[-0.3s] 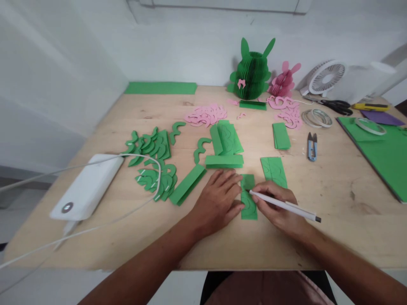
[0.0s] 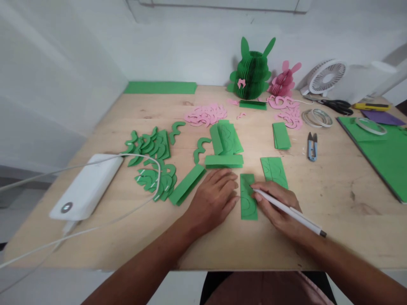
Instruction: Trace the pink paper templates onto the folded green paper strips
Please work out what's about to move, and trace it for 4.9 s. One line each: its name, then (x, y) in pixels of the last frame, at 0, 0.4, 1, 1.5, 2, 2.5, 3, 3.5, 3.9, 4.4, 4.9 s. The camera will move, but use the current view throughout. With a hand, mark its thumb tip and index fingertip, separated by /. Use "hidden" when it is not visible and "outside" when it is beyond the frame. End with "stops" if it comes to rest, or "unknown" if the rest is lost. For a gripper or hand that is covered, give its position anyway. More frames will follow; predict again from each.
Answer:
white pen: (289, 212) (290, 202) (286, 201) stops
right hand: (258, 196)/(251, 190) (257, 195)/(256, 189) (256, 194)/(255, 195) stops

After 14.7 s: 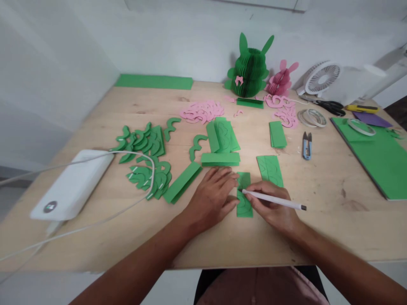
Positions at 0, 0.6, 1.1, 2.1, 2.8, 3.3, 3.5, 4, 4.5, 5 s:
white pen: (274, 199) (276, 199) (280, 198) (296, 186) (292, 184) (293, 185) (295, 186) (300, 185) stops
green traced strip stack: (270, 169) (270, 169) (270, 169) (270, 176) (270, 176) (270, 177) (271, 178) (274, 181) stops
left hand: (236, 199)/(239, 190) (236, 199)/(239, 189) (236, 199)/(239, 190) (233, 190)/(236, 192) (226, 183)/(229, 183) (230, 186)/(233, 187) (230, 186)/(233, 187) (226, 184)/(230, 184) (225, 187)/(231, 188) (231, 191)/(236, 192)
right hand: (248, 195)/(245, 196) (249, 194)/(246, 195) (252, 192)/(250, 193) (279, 170)/(274, 160) (278, 171)/(272, 163) (277, 171)/(271, 163) (280, 171)/(273, 163) (288, 169)/(280, 160) stops

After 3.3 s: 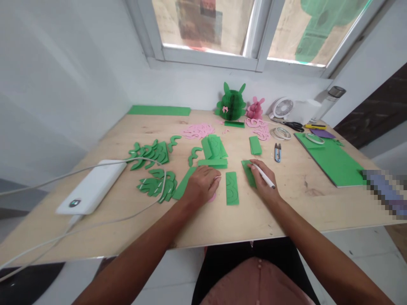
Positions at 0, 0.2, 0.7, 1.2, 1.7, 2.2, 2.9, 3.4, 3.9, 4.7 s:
green strip with traced outline: (232, 188) (232, 188) (232, 188) (232, 188) (232, 188) (235, 185) (244, 183) hidden hidden hidden
green traced strip stack: (249, 173) (249, 173) (251, 175) (250, 173) (250, 174) (250, 175) (247, 172) (245, 166) stops
plain folded green strip: (182, 184) (182, 184) (182, 184) (182, 184) (182, 184) (182, 184) (182, 184) (182, 184) (182, 184) (189, 179)
left hand: (218, 178)/(221, 180) (218, 179)/(221, 180) (215, 177)/(218, 177) (215, 178)/(219, 179) (219, 180)/(223, 183) (235, 204)/(241, 197) (247, 191)/(249, 185) (246, 182)/(246, 182) (218, 205)/(223, 197) (199, 195)/(203, 186)
right hand: (252, 167)/(249, 163) (254, 166)/(251, 163) (258, 163)/(255, 160) (257, 164)/(254, 159) (257, 163)/(253, 160) (260, 161)/(256, 158) (258, 164)/(253, 156) stops

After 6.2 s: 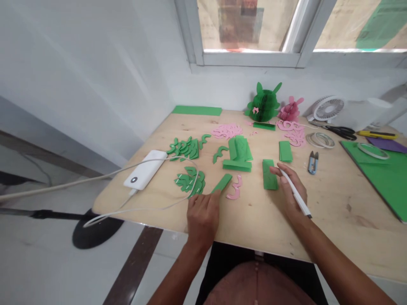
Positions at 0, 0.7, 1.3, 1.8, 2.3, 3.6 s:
white pen: (295, 192) (292, 195) (290, 196) (290, 195) hidden (249, 206)
pink wavy paper template: (236, 188) (236, 188) (236, 188) (236, 188) (236, 188) (234, 198)
plain folded green strip: (221, 186) (226, 194) (226, 194) (226, 194) (228, 194) (217, 197)
pile of green wavy cutouts: (191, 181) (193, 178) (212, 157) stops
left hand: (218, 198)/(221, 193) (201, 193)/(194, 177) (206, 168)/(212, 155) (205, 181)/(206, 166) (220, 220)/(226, 204) (205, 211)/(207, 205)

